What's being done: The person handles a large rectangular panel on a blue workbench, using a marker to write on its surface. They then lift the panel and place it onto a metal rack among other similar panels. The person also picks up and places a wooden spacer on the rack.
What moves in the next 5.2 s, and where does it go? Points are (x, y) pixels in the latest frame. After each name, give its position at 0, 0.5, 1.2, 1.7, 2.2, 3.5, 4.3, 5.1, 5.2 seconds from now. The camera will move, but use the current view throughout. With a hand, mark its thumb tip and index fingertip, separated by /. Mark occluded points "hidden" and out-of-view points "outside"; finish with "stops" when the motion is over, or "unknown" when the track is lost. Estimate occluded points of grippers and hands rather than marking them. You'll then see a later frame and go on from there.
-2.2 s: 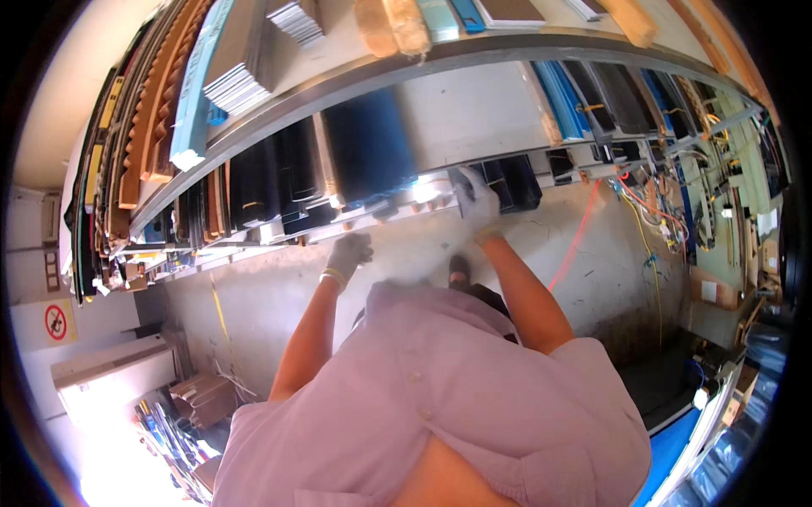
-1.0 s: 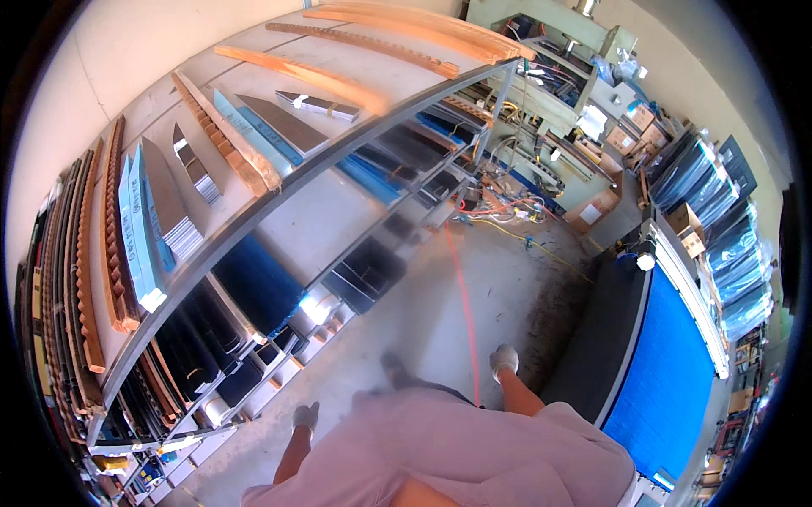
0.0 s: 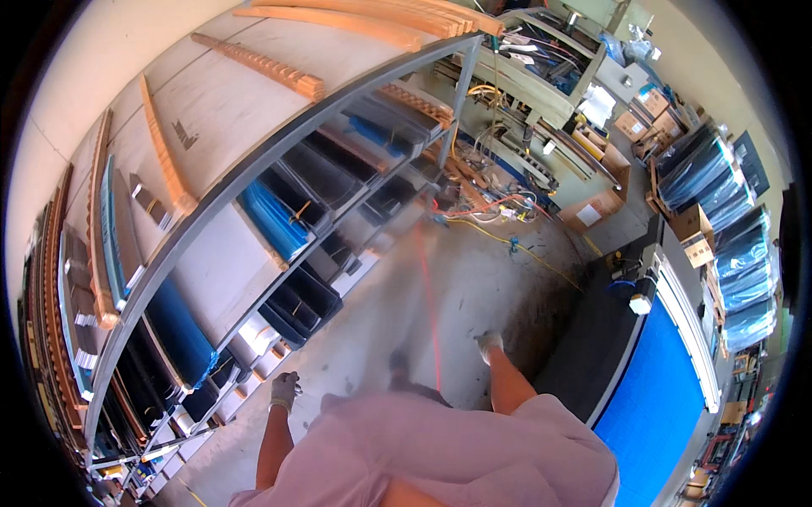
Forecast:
dark brown notched wooden spacer: (416, 101) (416, 101) (442, 88) (408, 96) (382, 202) (223, 318) (239, 346) (493, 187) (503, 171)
left hand: (293, 375)/(297, 382) (287, 429)/(289, 436) (318, 372)/(317, 380) (404, 157)/(405, 158) (417, 233)/(419, 233) (264, 355)/(273, 352) (232, 304)/(253, 299) (481, 189)/(483, 191) (488, 177)/(488, 179)
right hand: (472, 338)/(478, 332) (448, 154)/(453, 154) (465, 96)/(461, 99) (444, 104)/(441, 105) (437, 287)/(440, 277) (284, 348)/(286, 333) (360, 403)/(360, 381) (569, 338)/(575, 322) (580, 322)/(585, 307)

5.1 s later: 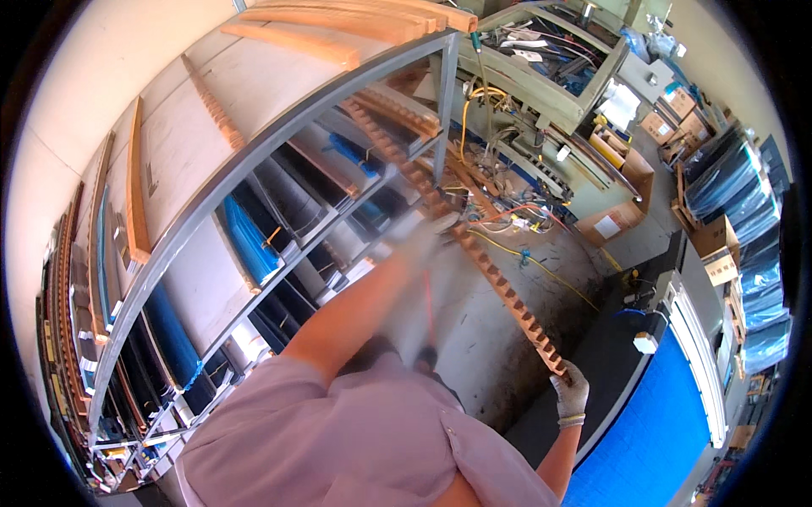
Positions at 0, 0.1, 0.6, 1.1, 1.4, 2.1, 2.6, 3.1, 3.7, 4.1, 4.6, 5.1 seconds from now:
dark brown notched wooden spacer: (450, 222) (465, 203) (490, 147) (461, 131) (422, 110) (404, 117) stops
light brown notched wooden spacer: (368, 9) (368, 9) (368, 9) (368, 9) (368, 9) (368, 9) (368, 9) (368, 9) (367, 19) (375, 12) outside (599, 101)
left hand: (456, 215)/(462, 216) (467, 200)/(472, 201) (475, 156)/(482, 160) (438, 168)/(445, 175) (404, 198)/(411, 204) (374, 227)/(380, 227) (366, 234)/(372, 234) (334, 266)/(338, 263) (334, 239)/(347, 242) (345, 236)/(356, 238) (382, 209)/(394, 209) (551, 182)/(556, 148)
right hand: (554, 381)/(563, 363) (568, 365)/(576, 348) (614, 284)/(619, 264) (543, 215)/(543, 195) (451, 160)/(458, 152) (429, 148)/(432, 152) (438, 72)/(441, 77) (440, 40)/(427, 10) (464, 56)/(448, 25) (455, 44)/(461, 28) outside (517, 386)/(524, 379)

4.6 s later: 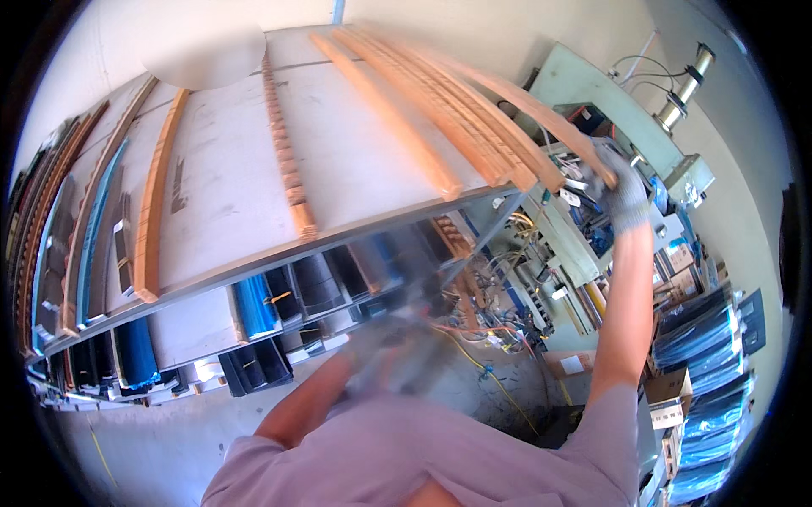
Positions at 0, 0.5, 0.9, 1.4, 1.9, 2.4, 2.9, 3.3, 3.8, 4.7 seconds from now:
light brown notched wooden spacer: (527, 104) (609, 304) (440, 441) (229, 431) (164, 370) (169, 346) (170, 332) (176, 326) (173, 317) hidden
left hand: (401, 325)/(409, 324) (572, 389)/(584, 353) outside/(425, 506) (239, 410)/(251, 412) (164, 415)/(173, 415) (159, 416)/(170, 417) (151, 393)/(162, 395) (153, 366)/(157, 371) (152, 364)/(158, 373) (266, 482)/(255, 479)
right hand: (607, 154)/(593, 153) (458, 495)/(465, 491) outside outside (217, 420)/(223, 405) (207, 389)/(218, 388) (191, 365)/(200, 345) (190, 357)/(201, 346) (190, 356)/(204, 346) outside

